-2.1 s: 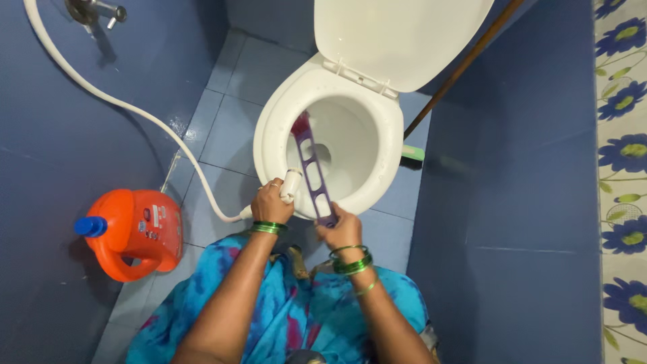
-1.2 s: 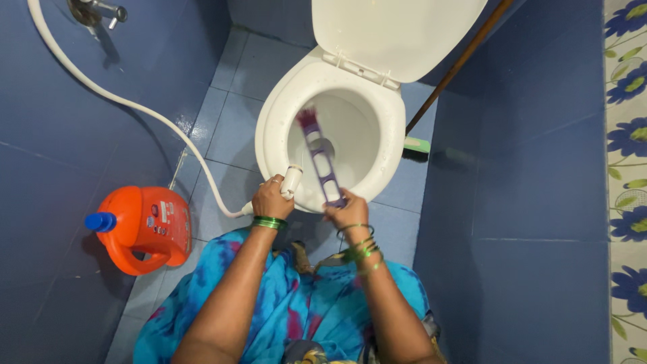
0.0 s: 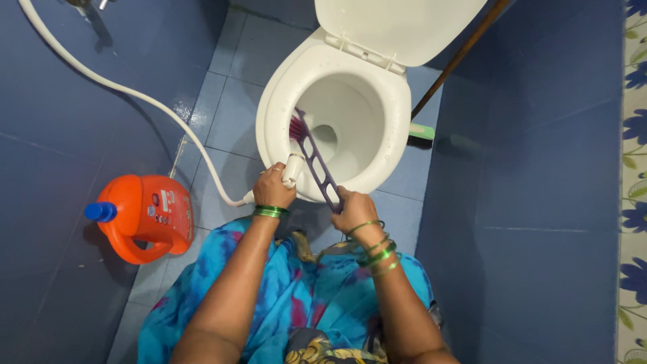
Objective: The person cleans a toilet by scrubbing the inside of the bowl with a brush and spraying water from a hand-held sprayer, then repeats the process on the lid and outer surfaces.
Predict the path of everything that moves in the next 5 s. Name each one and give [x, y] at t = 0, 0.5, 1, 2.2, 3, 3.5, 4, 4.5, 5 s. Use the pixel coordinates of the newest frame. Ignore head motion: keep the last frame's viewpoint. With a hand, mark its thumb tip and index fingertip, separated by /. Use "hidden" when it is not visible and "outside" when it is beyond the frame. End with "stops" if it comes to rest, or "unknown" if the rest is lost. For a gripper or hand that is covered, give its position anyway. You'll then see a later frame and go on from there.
purple toilet brush: [315, 161] [314, 165] [321, 184] [315, 179] [324, 171] [327, 167] [330, 171] [332, 178] [336, 182]
right hand: [338, 215]/[338, 190] [350, 219]/[344, 201] [379, 231]/[358, 210] [299, 218]/[308, 206] [295, 219]/[304, 202] [319, 197]/[326, 184] [326, 185]/[338, 189] [323, 205]/[335, 207] [301, 220]/[313, 221]

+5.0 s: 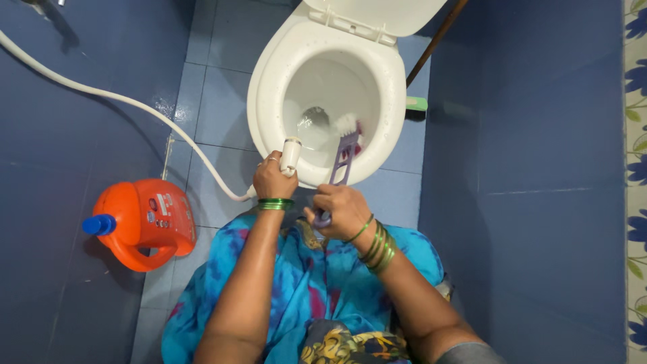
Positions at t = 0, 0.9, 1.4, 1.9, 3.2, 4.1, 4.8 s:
purple toilet brush: [342, 166] [352, 158] [343, 163] [342, 154] [358, 149] [347, 119] [342, 169]
right hand: [311, 209]/[324, 209] [401, 151]/[397, 159] [362, 178]/[366, 182] [387, 163]/[386, 174] [357, 173]/[362, 177] [414, 99]/[404, 117] [320, 253]/[327, 224]

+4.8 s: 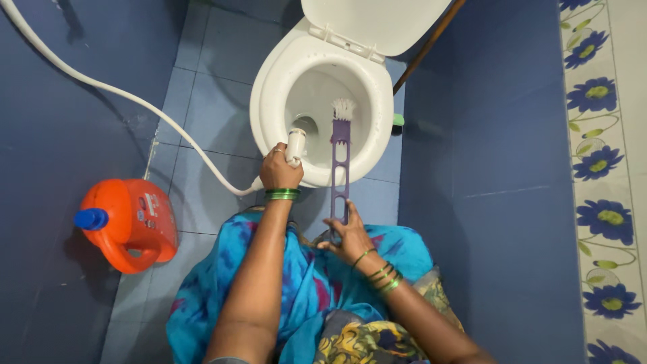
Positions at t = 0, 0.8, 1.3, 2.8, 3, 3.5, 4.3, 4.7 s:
purple toilet brush: [341, 167] [337, 158] [352, 135] [352, 123] [322, 127] [365, 127] [360, 127] [325, 159]
right hand: [321, 248]/[327, 219] [349, 211]/[349, 209] [368, 198]/[368, 188] [355, 182]/[356, 173] [336, 188]/[336, 179] [374, 174]/[375, 175] [368, 203]/[369, 193] [358, 218]/[357, 210]

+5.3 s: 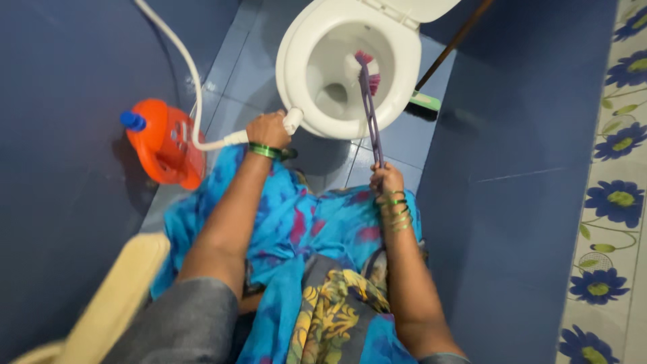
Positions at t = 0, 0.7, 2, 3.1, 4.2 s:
purple toilet brush: [370, 109] [371, 110] [356, 114] [355, 115] [351, 115]
white hand-held sprayer with hose: [290, 122] [304, 130] [308, 142] [321, 97] [339, 147]
left hand: [284, 129]/[282, 121] [297, 139]/[295, 130] [300, 149]/[298, 143] [312, 103]/[311, 97] [330, 151]/[329, 146]
right hand: [375, 175]/[377, 167] [368, 165]/[370, 160] [362, 169]/[364, 163] [357, 166]/[375, 142] [360, 171]/[372, 146]

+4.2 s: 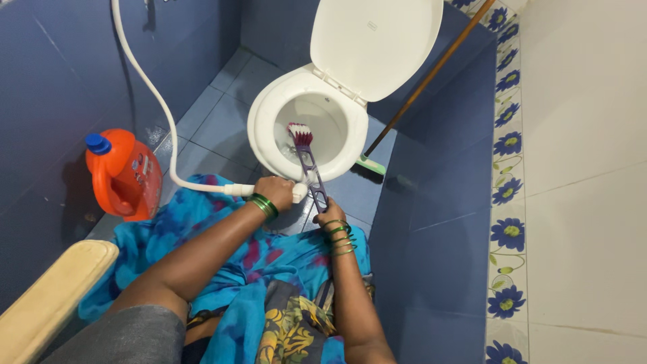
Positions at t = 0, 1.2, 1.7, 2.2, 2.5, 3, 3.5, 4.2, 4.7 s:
purple toilet brush: [310, 168] [287, 158] [279, 142] [292, 142] [293, 140] [285, 137] [318, 154] [315, 135] [311, 169]
white hand-held sprayer with hose: [297, 192] [269, 146] [269, 150] stops
left hand: [289, 195]/[289, 191] [266, 154]/[261, 144] [267, 157]/[261, 149] [262, 159]/[257, 149] [262, 159]/[257, 149] stops
right hand: [315, 219]/[327, 197] [291, 206]/[298, 191] [265, 195]/[287, 177] [287, 181]/[297, 171] [284, 184]/[295, 173] [281, 183]/[290, 173] [305, 176]/[313, 178] [300, 172]/[307, 166] [360, 195]/[342, 184]

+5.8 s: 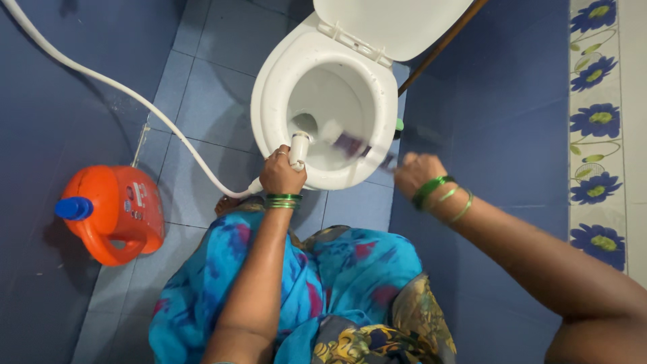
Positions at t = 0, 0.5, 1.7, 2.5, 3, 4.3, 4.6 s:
purple toilet brush: [369, 153] [375, 124] [333, 155] [332, 131] [321, 154] [325, 150] [343, 126]
right hand: [404, 179]/[395, 167] [412, 157]/[405, 145] [364, 193]/[374, 183] [348, 182]/[352, 182] [337, 201]/[344, 199] [341, 203]/[348, 196] [364, 175]/[362, 175]

